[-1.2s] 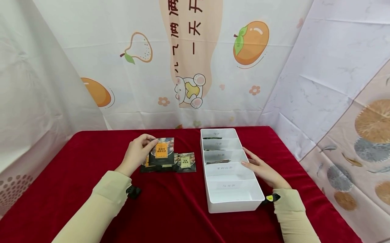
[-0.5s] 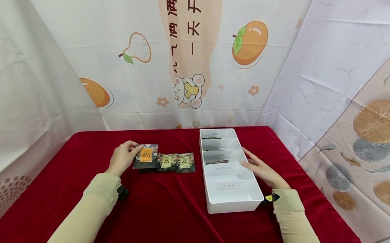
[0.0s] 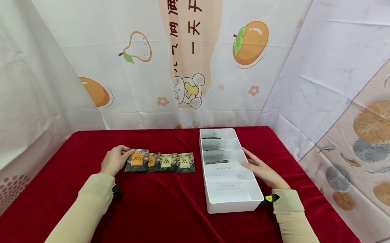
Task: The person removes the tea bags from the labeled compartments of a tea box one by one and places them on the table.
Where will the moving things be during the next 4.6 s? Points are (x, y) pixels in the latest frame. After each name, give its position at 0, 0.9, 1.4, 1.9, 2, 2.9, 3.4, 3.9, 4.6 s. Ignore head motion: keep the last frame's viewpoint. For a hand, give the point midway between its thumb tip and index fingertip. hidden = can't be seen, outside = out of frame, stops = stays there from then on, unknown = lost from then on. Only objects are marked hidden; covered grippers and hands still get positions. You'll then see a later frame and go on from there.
left hand: (129, 152) (122, 158) (126, 152) (152, 142) (158, 141) (197, 156) (211, 164) (210, 165) (213, 167)

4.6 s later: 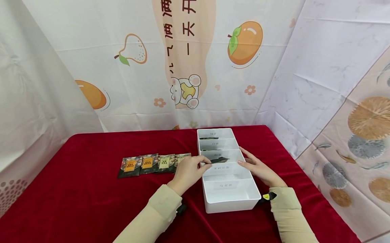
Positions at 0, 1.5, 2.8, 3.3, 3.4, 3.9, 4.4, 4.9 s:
tea bag with pink label: (218, 160) (213, 155) (194, 163) (187, 168) (186, 169) (183, 176) (183, 180) (182, 181)
left hand: (210, 166) (202, 153) (183, 154) (178, 158) (177, 159) (176, 167) (177, 172) (175, 175)

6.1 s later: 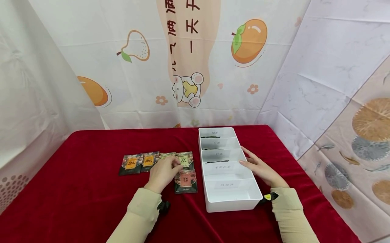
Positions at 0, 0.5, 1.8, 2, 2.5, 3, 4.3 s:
tea bag with pink label: hidden (218, 161) (219, 161) (219, 160) (217, 156) (208, 148) (176, 172)
left hand: (180, 167) (190, 165) (211, 166) (211, 166) (210, 158) (197, 145) (168, 162)

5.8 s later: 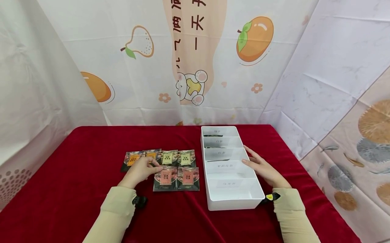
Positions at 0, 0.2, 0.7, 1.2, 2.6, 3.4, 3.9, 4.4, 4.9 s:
left hand: (159, 170) (158, 171) (155, 171) (155, 171) (168, 155) (198, 151) (212, 159) (215, 163) (215, 164)

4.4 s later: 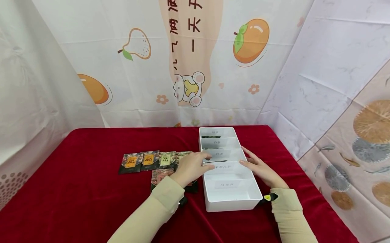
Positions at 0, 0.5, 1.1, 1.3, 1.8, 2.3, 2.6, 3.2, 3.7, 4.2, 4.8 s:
tea bag with pink label: (217, 161) (218, 161) (216, 153) (214, 149) (200, 153) (183, 161) (173, 164) (157, 170) (146, 177) (141, 180) (142, 180)
left hand: (213, 164) (213, 165) (209, 151) (205, 147) (192, 147) (176, 151) (167, 153) (150, 159) (142, 165) (139, 168) (137, 171)

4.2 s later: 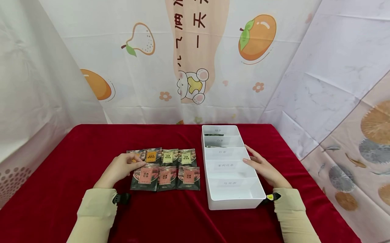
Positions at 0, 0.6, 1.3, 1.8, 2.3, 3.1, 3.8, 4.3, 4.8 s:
left hand: (141, 166) (140, 168) (140, 168) (144, 164) (160, 154) (194, 144) (212, 149) (211, 149) (208, 150)

